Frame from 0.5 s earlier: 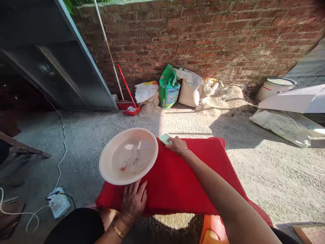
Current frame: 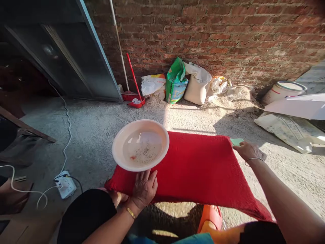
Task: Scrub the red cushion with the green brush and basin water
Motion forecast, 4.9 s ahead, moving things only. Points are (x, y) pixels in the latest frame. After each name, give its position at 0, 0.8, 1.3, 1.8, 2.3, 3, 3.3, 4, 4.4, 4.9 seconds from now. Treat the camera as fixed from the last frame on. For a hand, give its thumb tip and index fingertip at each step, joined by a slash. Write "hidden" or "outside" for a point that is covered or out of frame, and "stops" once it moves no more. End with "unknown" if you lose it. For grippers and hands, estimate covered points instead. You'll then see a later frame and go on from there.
light green scrub brush: (237, 142) (259, 165) (179, 137) (248, 150) (185, 146) (202, 175) (261, 192) (215, 165) (237, 190) (239, 198)
left hand: (154, 179)/(156, 172) (153, 178)/(157, 172) (159, 185)/(166, 181) (161, 185)/(167, 181) (160, 184)/(167, 181) (162, 180)/(165, 173) stops
right hand: (231, 145)/(236, 145) (250, 165)/(257, 166) (178, 143)/(181, 139) (239, 151)/(246, 152) (185, 153)/(188, 148) (203, 185)/(205, 178) (254, 197)/(261, 197) (215, 175)/(218, 171) (232, 198)/(238, 194) (236, 209)/(241, 204)

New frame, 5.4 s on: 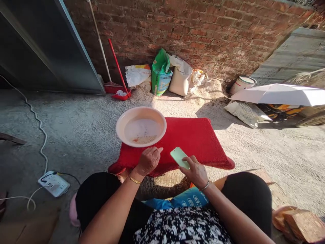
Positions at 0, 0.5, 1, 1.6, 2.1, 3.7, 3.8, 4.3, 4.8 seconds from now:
light green scrub brush: (180, 158) (169, 158) (185, 156) (154, 154) (198, 145) hidden (210, 142) (181, 147) (201, 148)
left hand: (158, 153)/(162, 149) (148, 148)/(153, 144) (136, 143)/(139, 138) (136, 143)/(140, 139) (139, 143)/(143, 139) (157, 151)/(161, 150) (156, 150)/(160, 149) (157, 150)/(160, 150) (161, 153)/(164, 153)
right hand: (181, 166)/(183, 160) (170, 167)/(172, 161) (186, 164)/(188, 159) (158, 160)/(157, 153) (194, 150)/(201, 149) unknown

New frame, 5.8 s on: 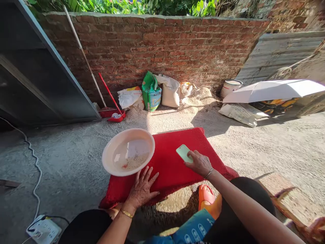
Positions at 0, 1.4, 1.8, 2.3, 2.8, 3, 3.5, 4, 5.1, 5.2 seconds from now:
light green scrub brush: (185, 154) (215, 139) (203, 148) (228, 150) (227, 148) (227, 147) (180, 156) (175, 160) (197, 130) (181, 130)
right hand: (186, 163)/(188, 157) (213, 143)/(217, 141) (205, 154)/(206, 149) (228, 150)/(227, 153) unknown

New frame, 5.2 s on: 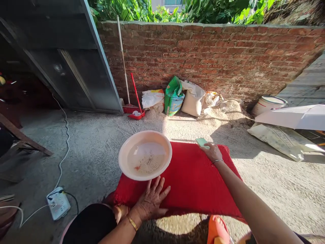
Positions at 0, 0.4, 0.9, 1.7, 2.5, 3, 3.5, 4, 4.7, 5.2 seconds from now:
light green scrub brush: (203, 143) (180, 139) (212, 146) hidden (213, 164) (173, 165) (196, 177) (154, 191) (168, 183) (170, 180)
left hand: (165, 211)/(170, 188) (164, 212)/(170, 188) (166, 210)/(170, 187) (164, 211)/(170, 188) (168, 211)/(170, 187) (168, 211)/(172, 188) (159, 201)/(158, 198) (146, 180)/(145, 187) (129, 166)/(130, 173) (133, 166)/(134, 173)
right hand: (201, 147)/(204, 146) (181, 142)/(182, 141) (210, 149)/(212, 149) unknown

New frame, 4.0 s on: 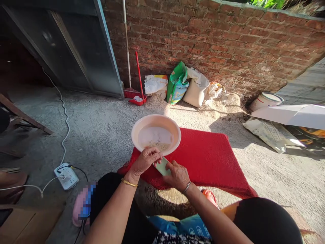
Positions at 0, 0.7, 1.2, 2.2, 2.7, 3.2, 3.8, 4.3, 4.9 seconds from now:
light green scrub brush: (163, 166) (175, 160) (177, 158) (225, 179) (185, 170) (215, 166) (204, 160) (244, 165) (202, 154)
left hand: (162, 153)/(161, 159) (146, 142)/(146, 148) (149, 142)/(148, 149) (156, 149)/(155, 153) (175, 166)/(172, 170) (175, 179)/(181, 166) (171, 176)/(179, 164) stops
right hand: (165, 175)/(167, 169) (173, 160)/(177, 162) (174, 160)/(178, 160) (222, 179)/(224, 179) (187, 171)/(188, 171) (213, 169)/(216, 165) (203, 167)/(202, 160) (237, 167)/(240, 165) (201, 160)/(201, 155)

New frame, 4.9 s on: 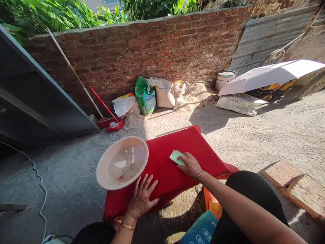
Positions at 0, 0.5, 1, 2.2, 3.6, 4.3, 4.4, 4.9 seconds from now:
light green scrub brush: (178, 158) (212, 146) (157, 169) (155, 159) (174, 152) (195, 136) (208, 136) (166, 146)
left hand: (154, 197)/(158, 181) (156, 197)/(158, 181) (156, 198)/(158, 181) (158, 200)/(158, 181) (158, 201)/(158, 181) (157, 197)/(158, 181) (157, 197)/(158, 181) (158, 188)/(157, 176)
right hand: (179, 165)/(178, 159) (207, 150)/(211, 147) (162, 178)/(158, 169) (155, 167)/(156, 160) (177, 160)/(174, 155) (196, 142)/(196, 138) (206, 141)/(208, 137) (168, 152)/(168, 148)

